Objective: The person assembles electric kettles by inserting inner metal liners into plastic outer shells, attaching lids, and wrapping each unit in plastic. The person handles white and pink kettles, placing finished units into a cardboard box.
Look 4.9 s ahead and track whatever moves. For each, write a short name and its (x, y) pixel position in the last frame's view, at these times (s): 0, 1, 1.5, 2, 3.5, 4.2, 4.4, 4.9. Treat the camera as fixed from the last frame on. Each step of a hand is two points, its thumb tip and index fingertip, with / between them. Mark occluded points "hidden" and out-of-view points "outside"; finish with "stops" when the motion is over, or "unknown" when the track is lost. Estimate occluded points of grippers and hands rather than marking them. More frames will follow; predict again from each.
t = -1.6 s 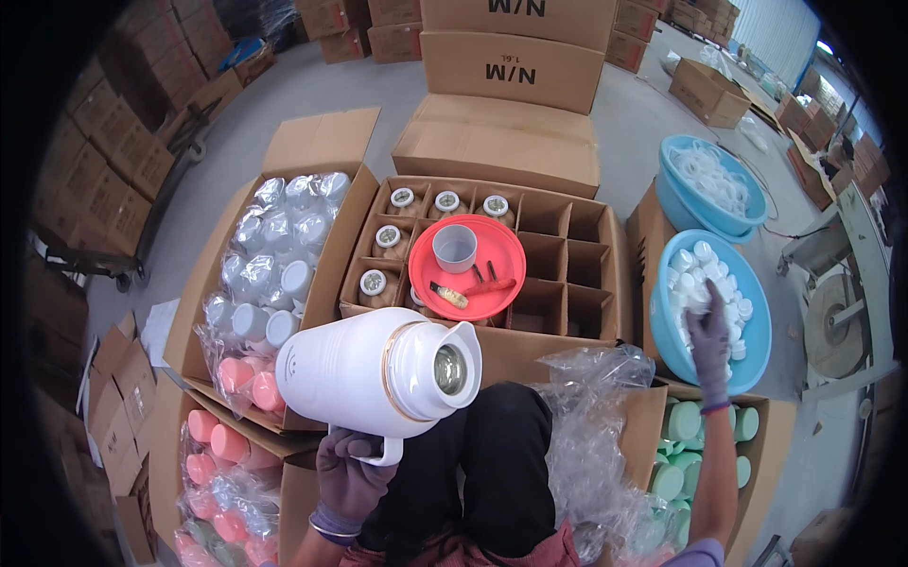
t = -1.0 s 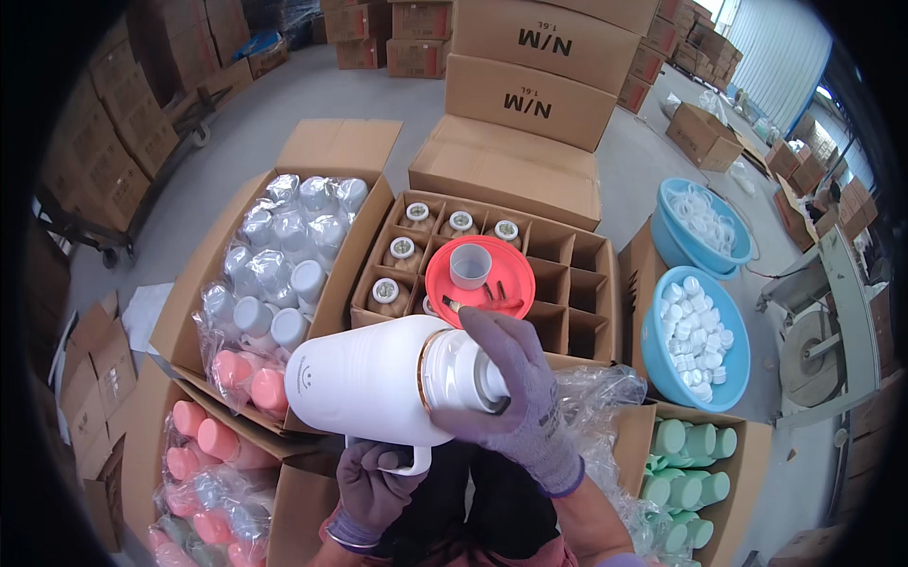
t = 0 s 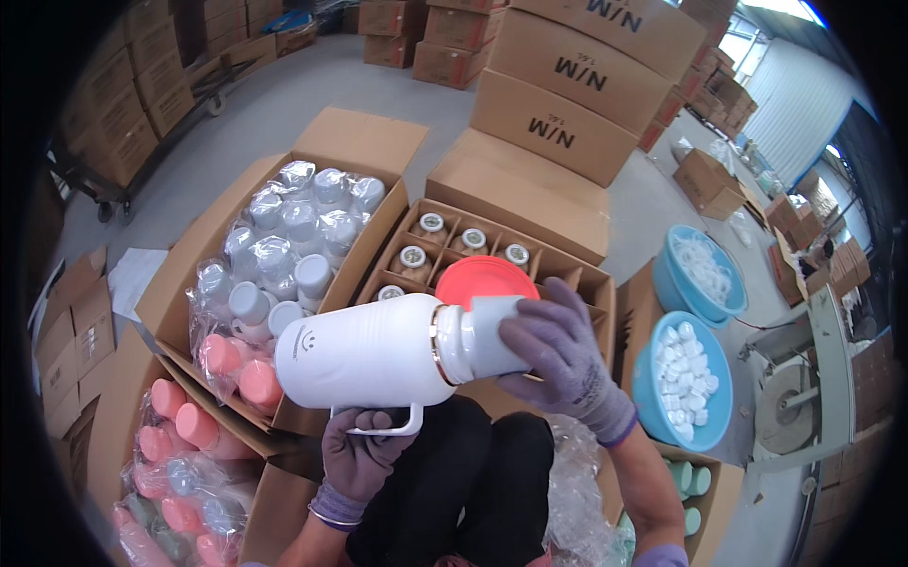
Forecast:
white kettle: (375, 353) (504, 506) (491, 507) (517, 478) (517, 478) (442, 528) (445, 534) (207, 470)
grey cup lid: (497, 336) (558, 419) (524, 479) (523, 465) (523, 465) (470, 451) (456, 468) (157, 503)
clear plastic bag: hidden (180, 322) (204, 288) (213, 254) (523, 367) (470, 478) (429, 485) (205, 476)
left hand: (347, 414)/(353, 418) (445, 514)/(489, 511) (230, 282)/(220, 267) (212, 236)/(214, 237) (439, 365)/(458, 359) (381, 507)/(398, 467) (383, 534)/(400, 501) (226, 530)/(227, 523)
right hand: (501, 367)/(497, 329) (548, 374)/(527, 389) (547, 452)/(528, 421) (531, 392)/(522, 370) (579, 399)/(587, 386) outside outside (341, 522)/(315, 505)

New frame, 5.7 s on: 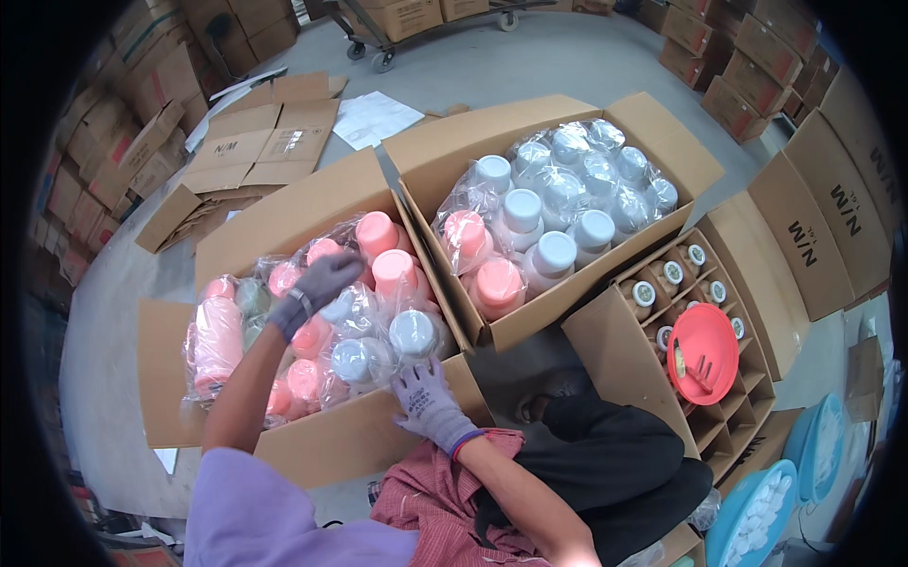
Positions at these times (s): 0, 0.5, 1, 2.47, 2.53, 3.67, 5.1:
pink cup lid: (394, 272) (456, 246) (710, 367) (747, 415) stops
pink kettle shell: (410, 293) (401, 292) (395, 291) (578, 490) (585, 489) (581, 500) (581, 500)
pink base cap with black center: hidden hidden hidden (633, 471) (640, 470) (678, 479) (671, 321)
silvery inner liner: (664, 339) (664, 339) (664, 339) (664, 339) (664, 339) (664, 339) (650, 365)
left hand: (360, 282)/(363, 273) (440, 268)/(421, 215) (389, 288)/(382, 275) (621, 437)/(629, 427) (634, 429)/(646, 422) (683, 479)/(704, 440) (660, 334)/(664, 306)
right hand: (394, 419)/(397, 382) (478, 336)/(500, 299) (702, 371)/(711, 368) (649, 514)/(693, 471) (653, 525)/(702, 474) (699, 492)/(705, 457) (653, 375)/(663, 364)

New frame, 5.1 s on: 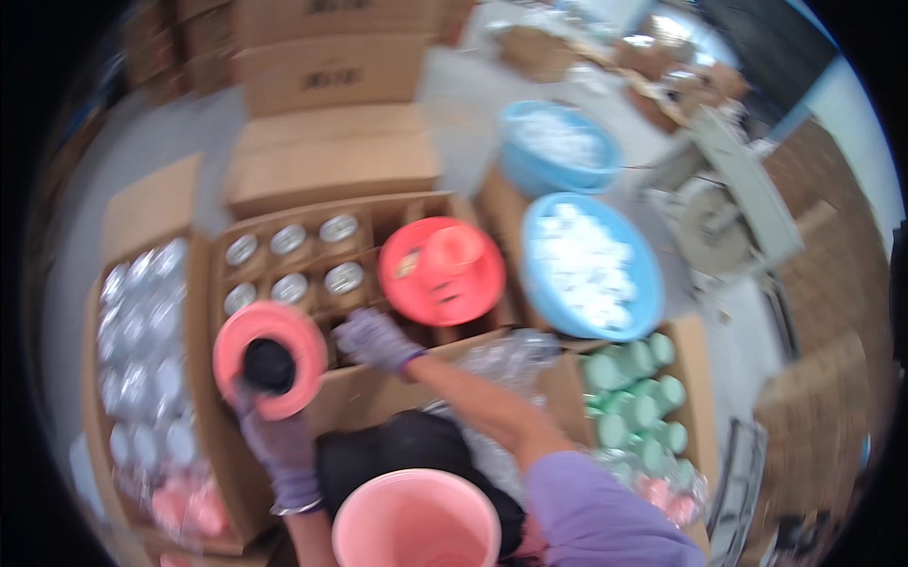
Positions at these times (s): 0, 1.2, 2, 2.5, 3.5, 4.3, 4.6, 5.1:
pink kettle shell: (417, 527) (417, 527) (417, 527) (417, 527) (503, 538) (493, 544) outside (457, 554)
pink base cap with black center: (268, 360) (273, 463) (408, 448) (432, 532) (547, 528) (535, 527) outside (466, 552)
silvery inner liner: (345, 344) (408, 533) (443, 549) hidden hidden hidden hidden hidden
left hand: (276, 384)/(248, 363) (295, 486)/(259, 450) (420, 531)/(402, 458) outside/(425, 526) outside outside outside/(389, 565) (461, 556)/(427, 559)
right hand: (354, 351)/(347, 333) (421, 538)/(391, 503) (440, 405)/(424, 426) (417, 484)/(379, 475) (512, 535)/(480, 497) (497, 535)/(462, 514) (484, 556)/(437, 520) (482, 483)/(428, 493)

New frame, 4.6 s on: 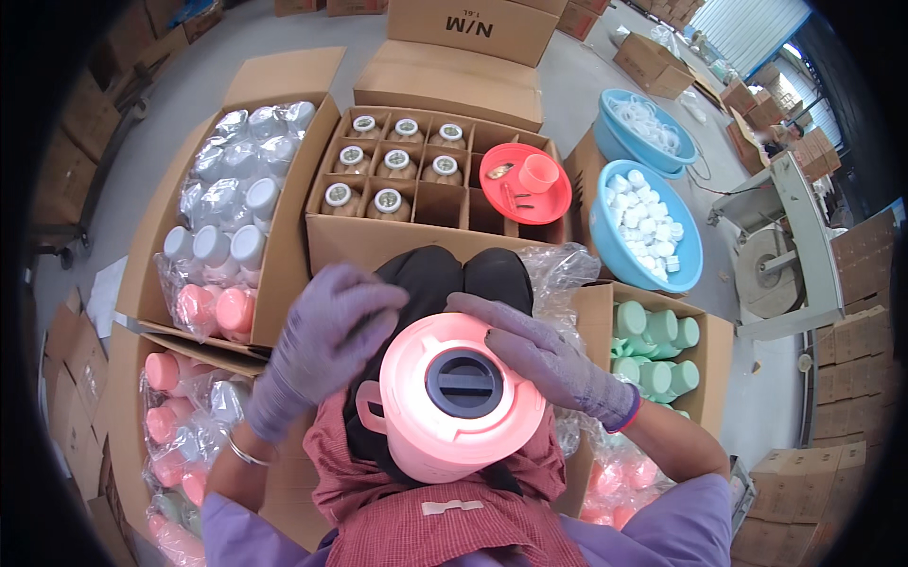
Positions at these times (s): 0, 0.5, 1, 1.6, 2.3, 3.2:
pink kettle shell: (451, 425) (449, 417) (428, 404) (432, 391) (438, 399) (383, 242)
pink base cap with black center: (463, 383) (470, 366) (425, 346) (434, 345) (441, 344) hidden
left hand: (397, 337)/(406, 310) (465, 359)/(432, 356) (449, 314)/(472, 295) (446, 365)/(472, 342) (400, 422)/(393, 373) (349, 292)/(337, 311)
right hand: (492, 337)/(461, 305) (510, 287)/(458, 300) (412, 367)/(386, 258) (415, 396)/(372, 319) (537, 292)/(524, 252) (487, 249)/(512, 192)

